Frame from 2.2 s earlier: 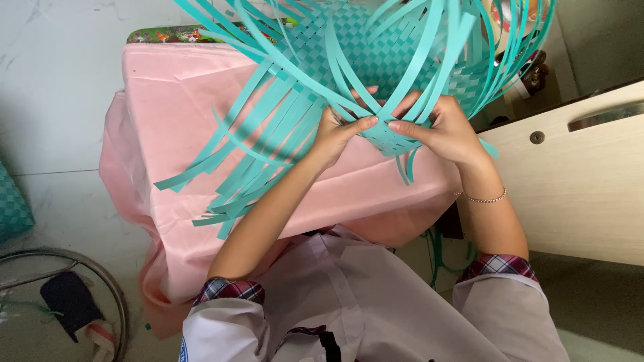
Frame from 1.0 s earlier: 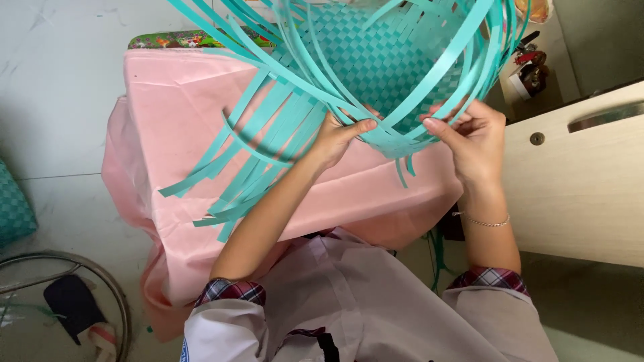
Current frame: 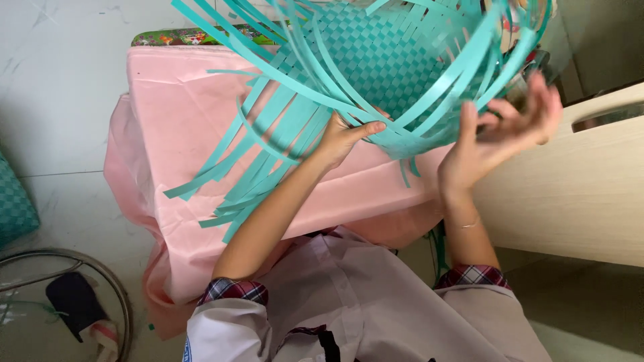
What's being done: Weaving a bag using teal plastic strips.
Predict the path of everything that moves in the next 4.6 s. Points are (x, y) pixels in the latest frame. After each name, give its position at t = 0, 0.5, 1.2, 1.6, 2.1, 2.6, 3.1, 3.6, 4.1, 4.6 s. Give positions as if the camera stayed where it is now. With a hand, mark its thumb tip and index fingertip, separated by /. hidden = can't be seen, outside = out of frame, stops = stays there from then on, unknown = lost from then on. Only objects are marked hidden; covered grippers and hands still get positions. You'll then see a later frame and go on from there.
partly woven teal plastic-strip bag: (380, 72) (378, 72) (385, 68) (390, 69) (404, 70) (401, 65) (397, 52) (394, 40) (405, 28) (402, 19)
left hand: (383, 126)/(384, 119) (380, 123)/(378, 112) (324, 80)/(281, 58) (388, 114)/(383, 71) (402, 147)/(393, 138) (401, 134)/(384, 129) (398, 127)/(378, 115) (405, 117)/(382, 109) (398, 116)/(384, 103) (391, 111)/(385, 106)
right hand: (466, 106)/(532, 96) (408, 111)/(416, 121) (425, 111)/(424, 118) (487, 137)/(490, 130) (482, 123)/(498, 100) (436, 158)/(484, 112) (399, 137)/(497, 104) (402, 129)/(476, 92) (410, 122)/(495, 82) (417, 117)/(496, 73)

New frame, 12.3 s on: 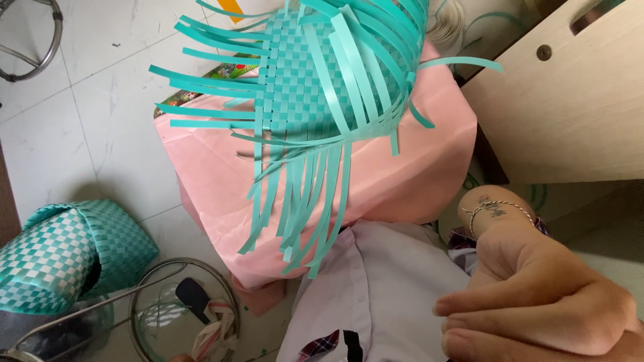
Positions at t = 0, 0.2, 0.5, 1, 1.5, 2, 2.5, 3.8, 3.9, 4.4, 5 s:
partly woven teal plastic-strip bag: (320, 75) (320, 75) (320, 75) (320, 75) (322, 74) (327, 73) (328, 72) (335, 70) stops
right hand: (462, 334)/(458, 353) (458, 318)/(452, 342) (480, 326)/(452, 339) (382, 159)/(373, 151) (349, 142)/(334, 112) (354, 148)/(333, 112) (352, 131)/(345, 122) (338, 119)/(362, 87) (339, 119)/(363, 88) (347, 116)/(377, 85) (346, 117)/(361, 104)

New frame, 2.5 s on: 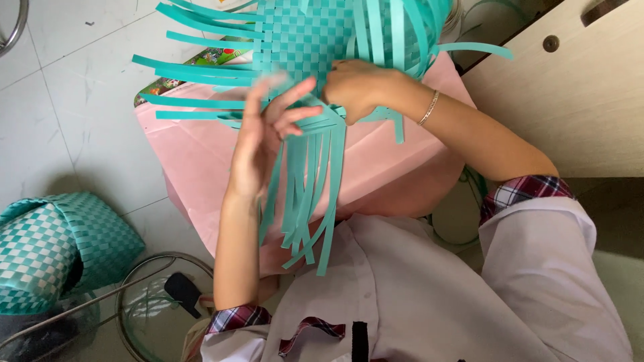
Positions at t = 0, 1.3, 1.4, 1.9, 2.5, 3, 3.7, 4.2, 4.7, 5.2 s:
partly woven teal plastic-strip bag: (327, 55) (337, 53) (336, 52) (342, 52) (341, 49) (342, 50) (341, 54) (336, 60) stops
left hand: (249, 120)/(270, 86) (336, 113)/(323, 113) (337, 112)/(327, 120) (340, 108)/(335, 112) (342, 113)/(334, 112) (344, 117)/(340, 119) (339, 113)/(327, 114) (334, 108)/(335, 108) (335, 110)/(328, 101) (330, 114)/(325, 102)
right hand: (350, 119)/(343, 109) (337, 106)/(364, 72) (338, 106)/(365, 73) (347, 103)/(380, 70) (345, 104)/(362, 90) (347, 96)/(366, 86) (349, 102)/(353, 95) (348, 107)/(373, 88) (340, 96)/(338, 91) (339, 90)/(340, 86)

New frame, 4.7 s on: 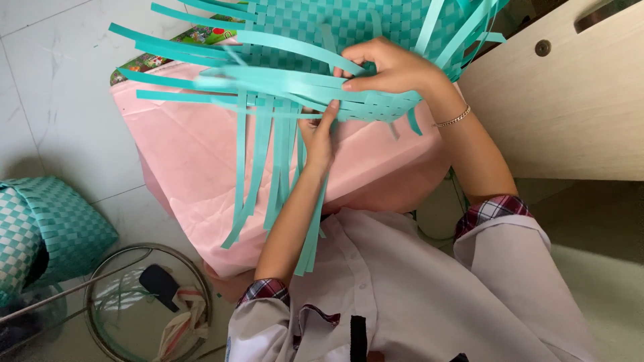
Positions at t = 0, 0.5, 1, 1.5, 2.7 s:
partly woven teal plastic-strip bag: (340, 48) (341, 48) (341, 48) (337, 49) (323, 52)
left hand: (335, 102)/(327, 92) (330, 105)/(324, 93) (335, 111)/(334, 108) (333, 101)/(331, 89) (330, 103)/(329, 106)
right hand: (343, 87)/(340, 82) (341, 81)/(343, 77) (344, 75)/(338, 60) (344, 80)/(345, 83) (368, 66)/(406, 10)

